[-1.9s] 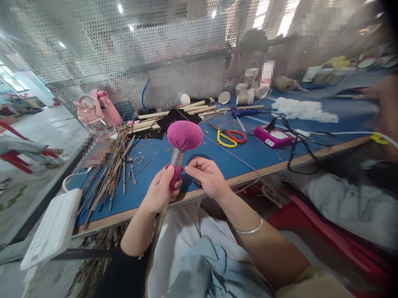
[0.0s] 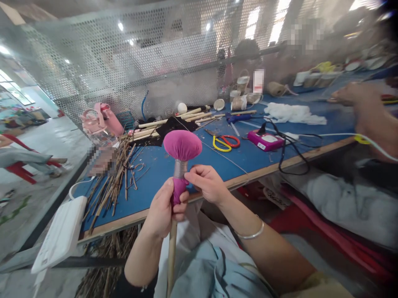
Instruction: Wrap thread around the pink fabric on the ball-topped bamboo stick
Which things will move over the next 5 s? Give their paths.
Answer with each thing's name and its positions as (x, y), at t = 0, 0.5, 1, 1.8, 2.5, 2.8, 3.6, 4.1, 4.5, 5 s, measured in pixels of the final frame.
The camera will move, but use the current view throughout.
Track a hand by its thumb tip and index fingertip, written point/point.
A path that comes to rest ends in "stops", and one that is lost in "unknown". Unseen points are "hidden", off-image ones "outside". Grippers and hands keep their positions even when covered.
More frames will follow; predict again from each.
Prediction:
bamboo stick with pink fabric ball top: (180, 170) (182, 175) (184, 179) (179, 165) (171, 171) (182, 167) (174, 171) (176, 175) (182, 176) (178, 175)
thin silver thread: (228, 159) (225, 163) (225, 164) (225, 160) (217, 158) stops
left hand: (175, 178)/(182, 187) (183, 190)/(179, 179) (183, 191)/(184, 188) (178, 171)/(178, 181) (178, 199)/(177, 192) unknown
right hand: (185, 173)/(193, 183) (193, 189)/(187, 190) (192, 187)/(190, 189) (178, 172)/(177, 169) (177, 178)/(177, 172) (180, 173)/(180, 171) (181, 180)/(186, 182) (182, 180)/(187, 181) (182, 184)/(180, 182) (183, 181)/(187, 186)

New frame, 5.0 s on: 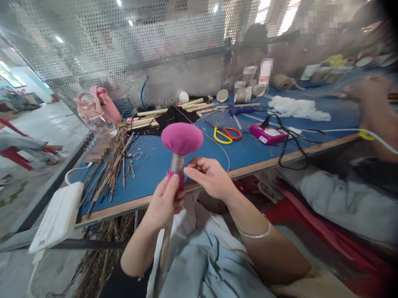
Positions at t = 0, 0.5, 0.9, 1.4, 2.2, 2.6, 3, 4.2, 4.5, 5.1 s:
bamboo stick with pink fabric ball top: (177, 164) (177, 166) (183, 172) (182, 166) (183, 170) (185, 169) hidden (180, 169) (166, 162) (169, 168)
thin silver thread: (220, 147) (216, 146) (215, 150) (215, 149) (213, 155) (188, 121) (202, 156) (201, 162) (191, 156) (189, 159)
left hand: (178, 174)/(183, 185) (172, 176)/(185, 188) (176, 179)/(188, 199) (183, 181)/(184, 181) (176, 183)/(186, 198) (180, 176)/(183, 177) unknown
right hand: (182, 170)/(186, 175) (185, 175)/(190, 178) (188, 180)/(178, 176) (181, 171)/(183, 169) (190, 183)/(183, 175) (180, 177)/(180, 175) (184, 177)/(186, 177) (176, 183)/(177, 178) (181, 187)/(186, 196) (185, 185)/(198, 190)

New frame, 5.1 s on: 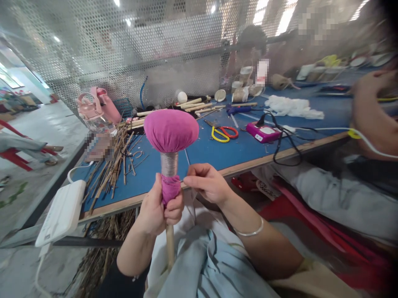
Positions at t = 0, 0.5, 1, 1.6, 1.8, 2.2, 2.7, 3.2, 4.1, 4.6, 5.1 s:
bamboo stick with pink fabric ball top: (169, 165) (184, 170) (170, 157) (185, 164) (182, 160) (172, 159) (183, 169) (167, 161) (176, 165) (123, 167) (133, 161)
thin silver thread: (187, 156) (194, 183) (187, 152) (188, 188) (190, 157) (191, 154) (192, 204) (192, 149) (192, 207) (190, 138) (147, 143)
left hand: (159, 172)/(171, 202) (172, 175)/(190, 201) (162, 173)/(172, 181) (180, 176)/(187, 195) (180, 177)/(180, 175) (168, 173)/(172, 182) (180, 185)/(179, 202) (161, 173)/(170, 189) (181, 178)/(177, 197) (122, 174)/(139, 182) unknown
right hand: (183, 180)/(196, 185) (192, 184)/(185, 184) (178, 177)/(182, 179) (183, 182)/(180, 180) (173, 174)/(176, 172) (181, 179)/(182, 183) (187, 185)/(173, 177) (174, 178)/(175, 176) (180, 177)/(197, 184) (182, 164)/(201, 169) (202, 22)/(197, 44)

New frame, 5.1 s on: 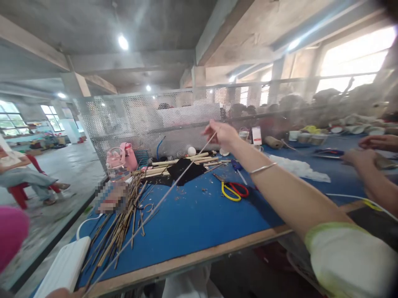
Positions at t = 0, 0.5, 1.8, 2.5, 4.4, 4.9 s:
bamboo stick with pink fabric ball top: (154, 225) (162, 218) (188, 198) (195, 225) (185, 230) (188, 236)
thin silver thread: (163, 199) (222, 224) (215, 232) (228, 232) stops
right hand: (211, 121)/(208, 131) (228, 191)/(233, 194) (195, 208)/(208, 219) (190, 238)/(191, 233) (203, 246)/(219, 272) (198, 254)/(214, 278)

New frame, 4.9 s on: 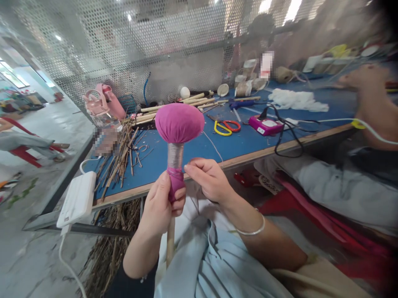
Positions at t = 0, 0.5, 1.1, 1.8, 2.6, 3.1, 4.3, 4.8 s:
bamboo stick with pink fabric ball top: (175, 156) (186, 156) (173, 147) (179, 154) (195, 163) (175, 154) (189, 155) (178, 152)
thin silver thread: (213, 147) (217, 149) (215, 143) (216, 143) (223, 154) (216, 145) (220, 152) (216, 144)
left hand: (168, 171)/(176, 187) (182, 169)/(190, 186) (169, 159)/(181, 168) (172, 160)/(184, 186) (180, 165)/(191, 195) (171, 162)/(179, 181) unknown
right hand: (184, 166)/(198, 181) (189, 169)/(182, 164) (186, 164)/(189, 174) (187, 170)/(183, 162) (203, 177)/(188, 172) (185, 174)/(187, 174) (185, 166)/(184, 162) (188, 168)/(191, 170)

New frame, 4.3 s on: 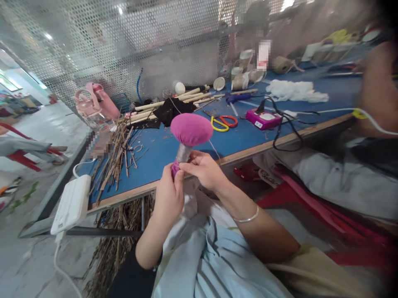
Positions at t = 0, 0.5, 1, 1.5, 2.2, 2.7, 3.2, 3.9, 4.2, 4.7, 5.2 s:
bamboo stick with pink fabric ball top: (183, 154) (171, 152) (180, 154) (173, 154) (185, 151) (178, 153) (176, 155) (181, 154) (175, 155) (177, 155) (171, 153)
thin silver thread: (215, 150) (209, 142) (211, 145) (210, 144) (214, 149) (211, 145) (213, 144) (214, 147) (211, 143) (218, 144) (220, 145)
right hand: (178, 166)/(178, 162) (180, 168)/(185, 171) (192, 161)/(197, 166) (188, 167)/(195, 172) (182, 160)/(180, 158) (184, 170)/(185, 172) (182, 171)/(186, 172) (177, 166)/(176, 163) (185, 169)/(184, 168) (187, 169)/(188, 170) (185, 170)/(189, 174)

